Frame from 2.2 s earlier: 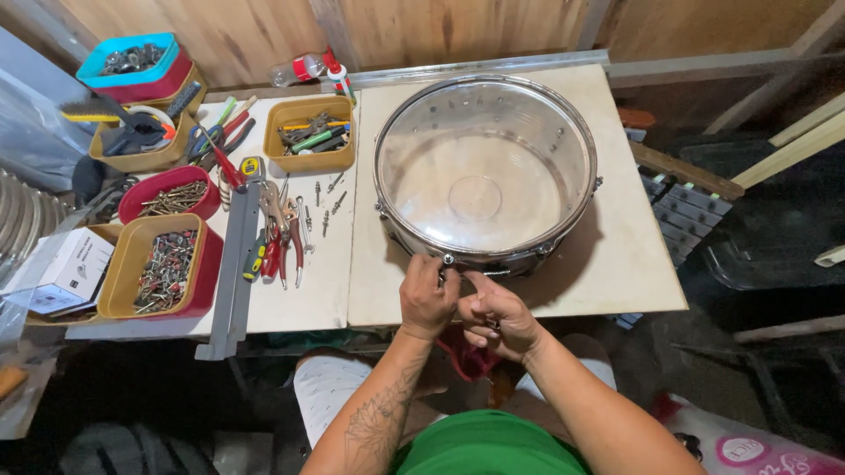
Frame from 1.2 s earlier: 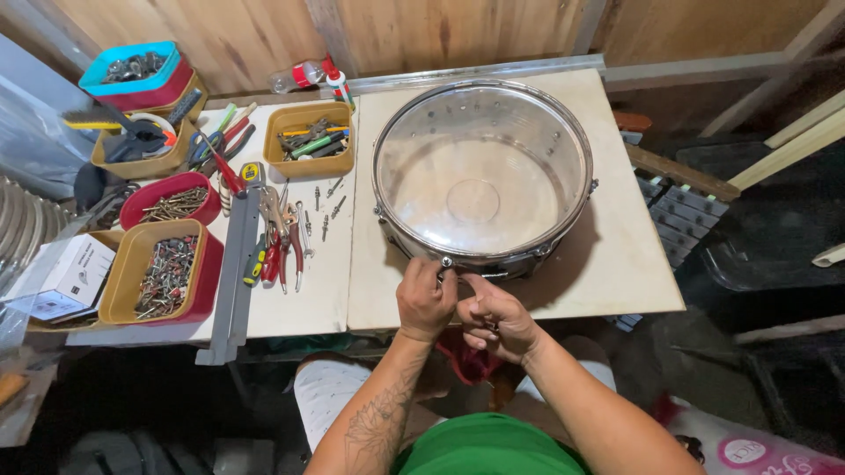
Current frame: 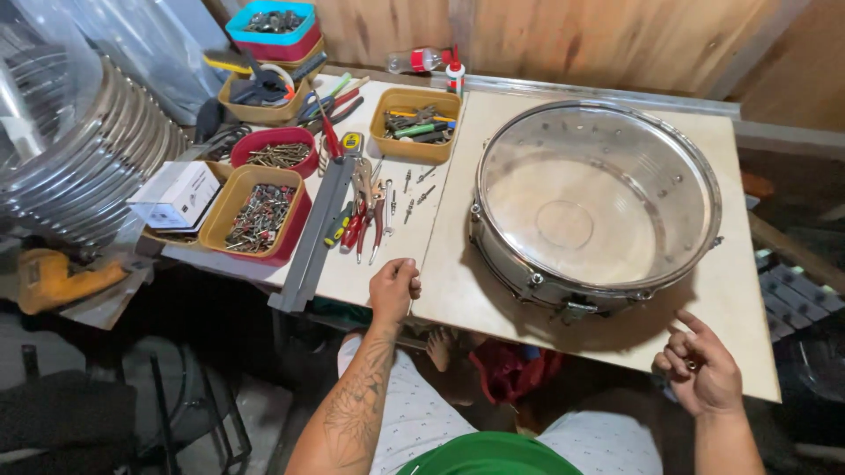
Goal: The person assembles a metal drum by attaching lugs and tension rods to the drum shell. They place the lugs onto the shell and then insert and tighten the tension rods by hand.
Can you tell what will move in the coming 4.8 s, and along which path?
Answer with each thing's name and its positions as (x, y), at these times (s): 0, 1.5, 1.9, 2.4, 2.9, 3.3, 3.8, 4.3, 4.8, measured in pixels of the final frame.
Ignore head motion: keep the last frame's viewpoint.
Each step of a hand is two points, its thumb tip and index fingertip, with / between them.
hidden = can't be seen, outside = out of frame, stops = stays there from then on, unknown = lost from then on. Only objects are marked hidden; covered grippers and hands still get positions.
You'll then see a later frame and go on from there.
steel tension rod: (409, 210) (409, 210) (409, 210) (409, 210) (409, 210) (409, 210) (411, 216) (412, 223) (423, 251)
left hand: (410, 262)/(415, 266) (559, 344)/(554, 331) (516, 292)/(510, 283) (526, 301)/(516, 299) (555, 331)/(550, 319) (421, 236)/(419, 226) (410, 201)/(411, 198) (422, 238)/(415, 216) (433, 260)/(422, 243)
right hand: (686, 336)/(677, 313) (655, 293)/(675, 300) (594, 331)/(614, 333) (570, 330)/(597, 328) (631, 305)/(665, 311) (646, 306)/(666, 317) stops

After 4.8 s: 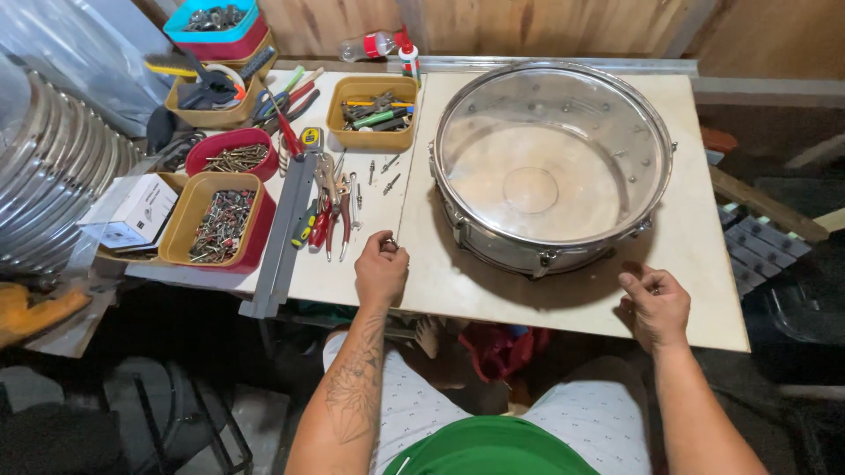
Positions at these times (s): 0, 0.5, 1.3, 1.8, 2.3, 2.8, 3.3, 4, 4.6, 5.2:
steel tension rod: (391, 244) (390, 245) (405, 262) (536, 244) (565, 249) (562, 253) hidden hidden hidden (558, 254)
left hand: (401, 252)/(390, 236) (400, 250)/(392, 236) (424, 264)/(409, 246) (546, 255)/(538, 234) (557, 255)/(568, 241) (554, 253)/(561, 247) (557, 246)/(540, 242) (560, 249)/(538, 242) (554, 257)/(543, 248) (548, 254)/(552, 250)

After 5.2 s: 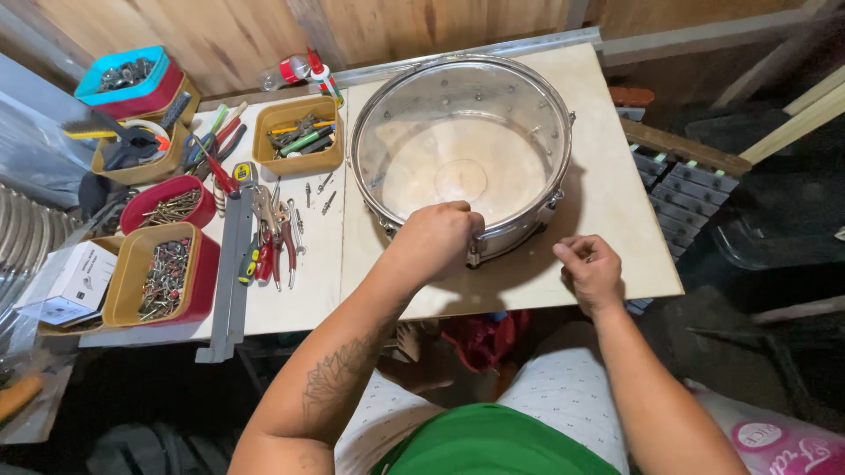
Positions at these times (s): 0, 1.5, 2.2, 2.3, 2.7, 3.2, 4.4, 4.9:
left hand: (466, 245)/(471, 239) (375, 265)/(373, 260) (369, 266)/(370, 262) (368, 267)/(370, 263) (367, 267)/(370, 263) (369, 267)/(371, 263) (376, 271)/(376, 264) (378, 271)/(376, 263)
right hand: (553, 245)/(569, 255) (480, 254)/(485, 253) (481, 253)/(487, 251) (478, 254)/(488, 251) (484, 253)/(491, 250) (482, 252)/(492, 248) (477, 256)/(484, 253) (474, 257)/(483, 254)

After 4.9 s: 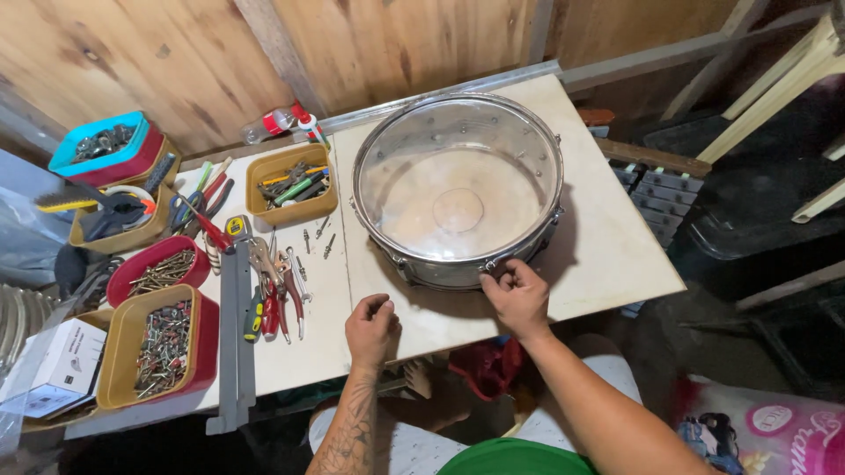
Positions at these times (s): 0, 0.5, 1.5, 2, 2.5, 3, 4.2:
left hand: (392, 304)/(387, 298) (391, 304)/(387, 297) (393, 303)/(389, 297) (393, 302)/(388, 297) (355, 241)/(354, 246) (360, 185)/(348, 190) (347, 195)/(353, 197)
right hand: (486, 278)/(494, 273) (484, 275)/(492, 271) (487, 273)/(497, 268) (487, 274)/(494, 270) (485, 273)/(493, 270) (486, 279)/(494, 273) (555, 166)/(560, 163)

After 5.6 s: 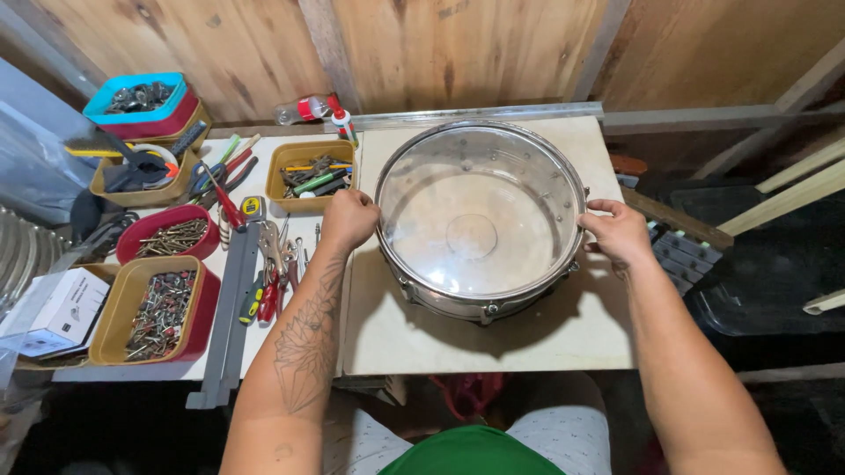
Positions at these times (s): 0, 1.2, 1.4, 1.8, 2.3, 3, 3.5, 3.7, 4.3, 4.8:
steel tension rod: (337, 246) (337, 246) (337, 246) (337, 246) (337, 244) (337, 272) (470, 294) (482, 299) hidden hidden
left hand: (368, 209)/(375, 216) (363, 247)/(363, 232) (364, 238)/(366, 231) (374, 263)/(370, 258) (340, 264)/(333, 253) (336, 278)/(332, 272) (464, 299)/(466, 288) (477, 302)/(475, 296) (486, 294)/(485, 298) (488, 296)/(484, 296)
right hand: (578, 219)/(591, 207) (528, 328)/(540, 324) (533, 328)/(539, 339) (566, 307)/(562, 313) (606, 258)/(603, 271) (537, 342)/(540, 342) (492, 316)/(499, 306) (493, 317)/(500, 306) (488, 317)/(487, 305) (485, 312)/(484, 304)

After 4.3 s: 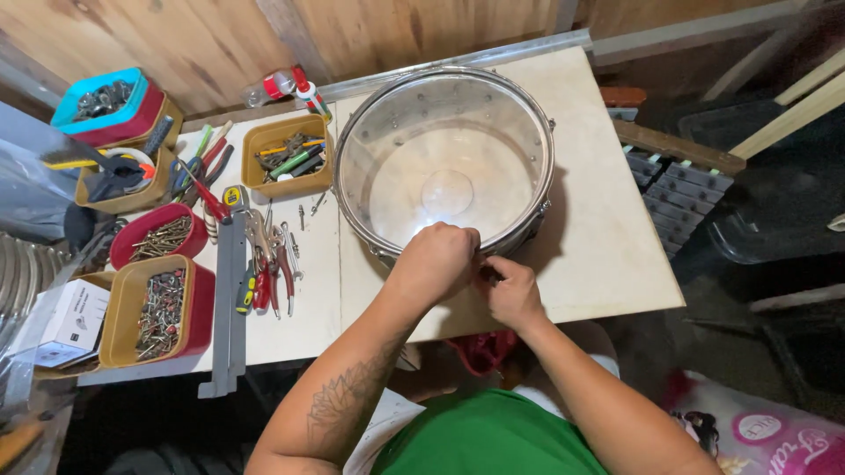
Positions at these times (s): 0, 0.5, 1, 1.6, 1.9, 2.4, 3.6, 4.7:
left hand: (463, 256)/(463, 260) (464, 259)/(461, 259) (469, 251)/(453, 256) (461, 259)/(459, 259) (455, 261)/(463, 259) (459, 264)/(463, 260) (464, 260)/(455, 264) (359, 284)/(372, 282)

